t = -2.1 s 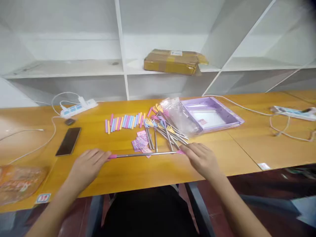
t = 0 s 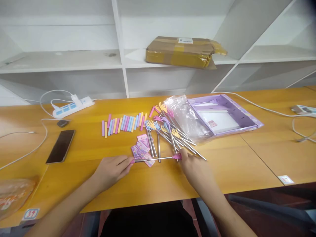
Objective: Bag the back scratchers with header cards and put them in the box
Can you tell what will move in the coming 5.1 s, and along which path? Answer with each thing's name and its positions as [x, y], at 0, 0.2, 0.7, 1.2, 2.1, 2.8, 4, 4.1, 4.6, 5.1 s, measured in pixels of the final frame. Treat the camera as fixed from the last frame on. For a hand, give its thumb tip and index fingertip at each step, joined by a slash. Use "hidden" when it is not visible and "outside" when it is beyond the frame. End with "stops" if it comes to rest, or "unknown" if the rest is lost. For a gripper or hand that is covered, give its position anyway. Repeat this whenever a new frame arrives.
pink telescopic back scratcher: [152, 159] [148, 164] [141, 181] [134, 177] [163, 157] [168, 151] [122, 135] [124, 136] [126, 137] [132, 140]
clear plastic bag: hidden hidden hidden hidden hidden hidden hidden hidden [189, 121] [138, 125]
left hand: [128, 163]/[132, 161] [126, 169]/[130, 166] [132, 184]/[136, 181] [123, 179]/[121, 182] [89, 163]/[88, 161] [114, 162]/[116, 158] [123, 146]/[124, 149] [123, 147]/[125, 148] [125, 146]/[127, 147] [134, 155]/[138, 152]
right hand: [185, 155]/[185, 159] [178, 157]/[180, 162] [172, 176]/[162, 169] [155, 172]/[153, 171] [238, 157]/[236, 154] [228, 143]/[223, 140] [175, 127]/[174, 128] [181, 124]/[184, 121] [197, 119]/[197, 119] [150, 136]/[152, 138]

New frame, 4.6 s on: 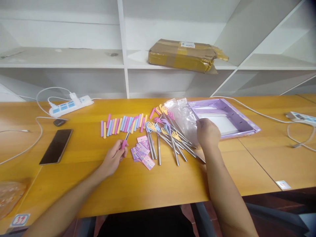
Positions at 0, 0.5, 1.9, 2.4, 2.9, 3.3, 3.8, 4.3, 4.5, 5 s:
pink telescopic back scratcher: [126, 138] [133, 142] [144, 157] [143, 156] [143, 156] [145, 154] [137, 151] [129, 149] [123, 143] [123, 148]
clear plastic bag: [190, 123] [139, 126] [94, 131] [95, 129] [99, 129] [103, 130] [95, 128] [98, 130] [96, 130] [117, 140]
left hand: [125, 147]/[127, 148] [135, 157]/[138, 154] [114, 138]/[116, 141] [117, 140]/[118, 143] [124, 144]/[125, 145] [127, 147]/[127, 145] [118, 140]/[119, 138] [125, 145]/[125, 146] [117, 138]/[116, 140] [137, 161]/[138, 164]
right hand: [199, 122]/[198, 122] [152, 138]/[153, 140] [143, 158]/[144, 165] [143, 158]/[141, 163] [143, 156]/[137, 156] [143, 155]/[136, 148] [142, 156]/[148, 166] [141, 157]/[139, 155] [144, 156]/[141, 153] [137, 169]/[142, 158]

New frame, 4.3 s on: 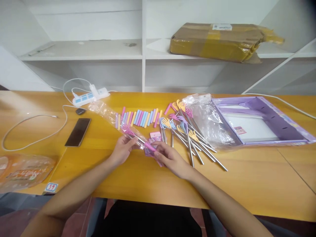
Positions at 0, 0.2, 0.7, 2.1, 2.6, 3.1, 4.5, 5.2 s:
pink telescopic back scratcher: [142, 142] [137, 135] [136, 140] [139, 139] [139, 139] [141, 141] [148, 191] [147, 192]
clear plastic bag: [114, 120] [112, 120] [131, 132] [139, 139] [135, 131] [138, 133] [148, 186] [147, 186]
left hand: [138, 137]/[138, 139] [131, 130]/[130, 132] [149, 155]/[150, 158] [146, 149]/[147, 153] [153, 160]/[150, 157] [153, 164]/[152, 163] [149, 155]/[150, 151] [143, 143]/[140, 141]
right hand: [154, 151]/[152, 149] [157, 151]/[154, 147] [149, 163]/[155, 153] [155, 166]/[150, 166] [153, 157]/[153, 155] [151, 159]/[158, 160] [155, 148]/[158, 141] [162, 140]/[162, 142]

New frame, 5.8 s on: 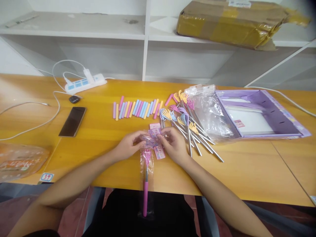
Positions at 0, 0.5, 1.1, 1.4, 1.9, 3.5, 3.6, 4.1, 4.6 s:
pink telescopic back scratcher: [146, 182] [147, 181] [148, 181] [147, 182] [147, 182] [177, 127] [249, 86] [237, 105] [230, 115]
clear plastic bag: [147, 177] [148, 176] [149, 176] [148, 176] [148, 176] [175, 118] [259, 73] [238, 99] [228, 112]
pink and purple header card: [153, 137] [153, 136] [152, 138] [150, 141] [151, 140] [169, 84] [292, 23] [241, 74] [220, 94]
left hand: [145, 142]/[150, 136] [146, 144]/[152, 134] [145, 143]/[153, 133] [145, 144]/[153, 132] [147, 143]/[149, 125] [142, 136]/[141, 128] [142, 135]/[140, 130] [141, 134]/[140, 131] [141, 132]/[140, 133]
right hand: [158, 136]/[159, 135] [158, 136]/[158, 133] [158, 138]/[153, 135] [158, 142]/[152, 138] [158, 139]/[156, 139] [175, 127]/[174, 129] [239, 93]/[232, 94] unknown

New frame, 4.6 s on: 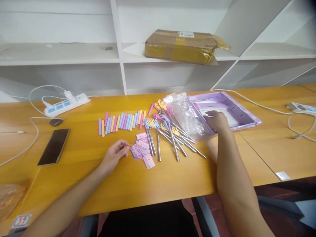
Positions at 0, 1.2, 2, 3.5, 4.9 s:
purple handle sleeve: [100, 126] [100, 127] [97, 128] [129, 145] [127, 147]
purple telescopic back scratcher: hidden [172, 141] [171, 140] [157, 132] [156, 133]
left hand: [129, 146]/[128, 147] [102, 127]/[102, 131] [96, 134]/[93, 128] [126, 148]/[132, 141] [125, 149]/[132, 142]
right hand: [204, 116]/[205, 114] [174, 124]/[178, 128] [169, 126]/[175, 128] [173, 123]/[172, 130] [169, 126]/[168, 131]

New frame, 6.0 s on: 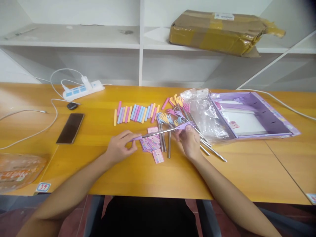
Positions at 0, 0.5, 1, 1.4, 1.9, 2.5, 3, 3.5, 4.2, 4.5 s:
purple handle sleeve: [135, 138] [137, 141] [137, 143] [137, 144] [139, 139] [98, 153] [96, 162] [119, 176] [133, 168] [136, 162]
purple telescopic back scratcher: [165, 132] [161, 136] [158, 139] [157, 141] [158, 134] [171, 155] [183, 170] [171, 169] [153, 169] [153, 163]
left hand: [134, 140]/[141, 136] [134, 143]/[142, 139] [135, 145]/[142, 141] [135, 145]/[143, 141] [139, 142]/[141, 139] [92, 155]/[105, 150] [95, 165]/[97, 162] [119, 178]/[120, 179] [132, 167]/[135, 168] [140, 162]/[136, 163]
right hand: [188, 126]/[178, 136] [180, 132]/[169, 142] [173, 137]/[166, 152] [170, 139]/[165, 152] [169, 134]/[166, 131] [252, 164]/[235, 155] [271, 183]/[258, 172] [231, 167]/[222, 160] [178, 173]/[167, 170] [170, 166]/[162, 162]

